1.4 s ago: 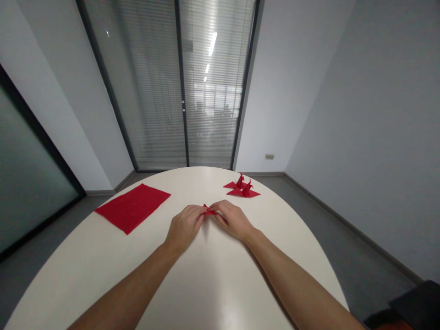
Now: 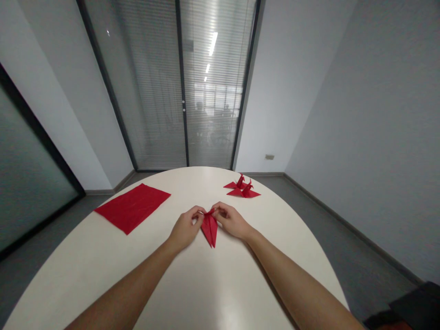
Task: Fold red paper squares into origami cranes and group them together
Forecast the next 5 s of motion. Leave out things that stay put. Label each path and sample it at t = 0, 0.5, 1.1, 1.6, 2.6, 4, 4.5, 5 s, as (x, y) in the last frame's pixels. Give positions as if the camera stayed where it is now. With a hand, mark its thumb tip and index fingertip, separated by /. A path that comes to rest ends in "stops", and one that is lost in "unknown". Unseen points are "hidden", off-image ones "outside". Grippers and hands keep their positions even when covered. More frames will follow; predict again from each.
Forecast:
red origami crane: (210, 226) (210, 227) (210, 228) (210, 228) (211, 226) (209, 215) (210, 211) (210, 207)
right hand: (213, 214)/(211, 214) (216, 216)/(210, 216) (210, 216)/(210, 214) (210, 218)/(209, 210) (211, 219)/(206, 212) (213, 213)/(214, 203) (212, 211)/(216, 200) (210, 211)/(215, 206)

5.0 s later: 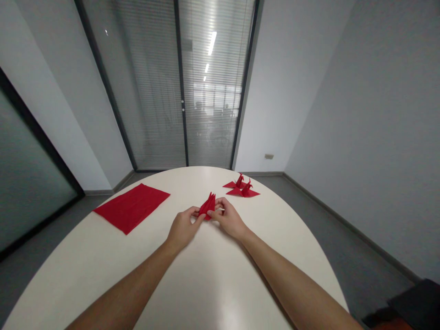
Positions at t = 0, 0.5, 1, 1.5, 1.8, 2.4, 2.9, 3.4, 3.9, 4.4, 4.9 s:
red origami crane: (208, 207) (208, 205) (208, 206) (206, 209) (206, 209) (206, 210) (206, 210) (206, 210) (206, 214) (206, 216) (207, 218)
left hand: (205, 214)/(206, 213) (206, 215)/(207, 215) (205, 216)/(206, 213) (201, 212)/(199, 206) (201, 212)/(201, 207) (199, 214)/(202, 212) (203, 214)/(201, 209) (203, 213)/(203, 206) (202, 213)/(203, 212) (203, 212)/(203, 212) (205, 214)/(205, 215)
right hand: (208, 211)/(214, 206) (208, 215)/(211, 201) (210, 214)/(210, 203) (210, 211)/(212, 204) (210, 212)/(213, 208) (215, 215)/(206, 213) (210, 215)/(211, 208) (209, 214)/(209, 206) (209, 213)/(207, 208) (208, 211)/(208, 212) (207, 213)/(206, 215)

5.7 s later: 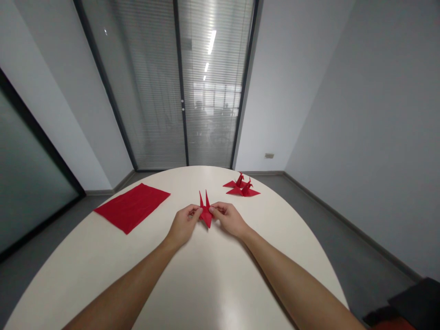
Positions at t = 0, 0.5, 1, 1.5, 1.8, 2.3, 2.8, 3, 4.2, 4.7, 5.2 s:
right hand: (209, 209)/(207, 213) (211, 210)/(209, 199) (214, 206)/(216, 199) (214, 204)/(214, 200) (214, 204)/(214, 205) (213, 204)/(210, 203) stops

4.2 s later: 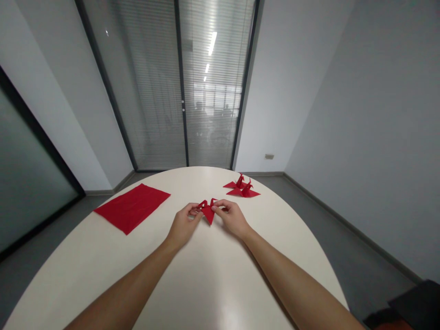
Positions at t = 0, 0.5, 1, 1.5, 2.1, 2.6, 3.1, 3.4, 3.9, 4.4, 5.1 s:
red origami crane: (208, 212) (207, 214) (204, 215) (206, 215) (209, 212) (254, 198) (255, 203) (253, 200) (252, 199) (250, 198) (249, 196)
left hand: (203, 212)/(203, 207) (203, 212)/(205, 207) (201, 213)/(201, 209) (202, 216)/(199, 209) (200, 216)/(196, 209) (202, 222)/(202, 213) (202, 222)/(203, 214) (201, 221)/(203, 213) (202, 221)/(204, 213) (202, 220)/(204, 212) (196, 217)/(199, 210)
right hand: (212, 207)/(211, 208) (211, 209)/(210, 207) (210, 218)/(210, 205) (212, 216)/(216, 206) (215, 214)/(221, 209) (253, 200)/(262, 201) (259, 207)/(265, 204) (256, 204)/(264, 202) (254, 203)/(263, 201) (252, 201)/(261, 198) (254, 200)/(260, 196)

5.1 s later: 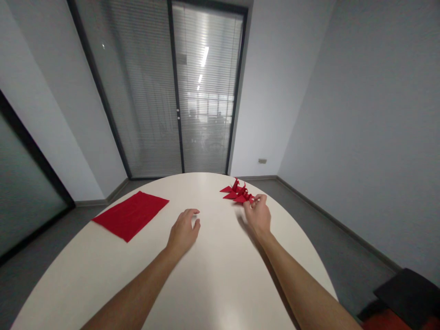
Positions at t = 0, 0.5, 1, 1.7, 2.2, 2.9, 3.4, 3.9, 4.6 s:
red paper square: (132, 215) (136, 214) (200, 231) (203, 232) (211, 240) (209, 239) stops
left hand: (196, 219)/(199, 213) (177, 212)/(166, 207) (235, 275)/(229, 246) (197, 226)/(195, 213) (204, 233)/(203, 218) (207, 234)/(206, 217) (203, 228)/(200, 214) (208, 234)/(209, 220) (201, 230)/(203, 216)
right hand: (248, 202)/(253, 198) (222, 215)/(219, 209) (215, 218)/(208, 214) (209, 234)/(205, 219) (207, 228)/(209, 214) (207, 230)/(206, 216) (206, 231)/(208, 216) (211, 228)/(208, 215) (208, 234)/(206, 215)

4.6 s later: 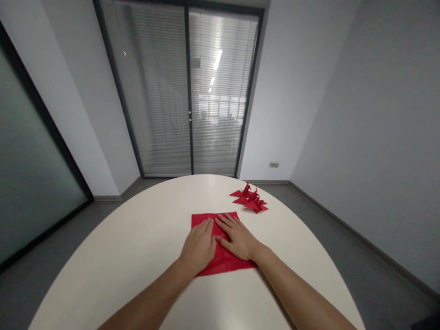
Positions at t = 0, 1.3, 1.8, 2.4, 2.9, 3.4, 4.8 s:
red paper square: (219, 242) (219, 240) (215, 236) stops
right hand: (217, 238)/(216, 219) (220, 237)/(218, 220) (218, 247)/(216, 222) (216, 251)/(216, 221) (216, 251)/(217, 221) (216, 252)/(216, 221) (213, 238)/(213, 218)

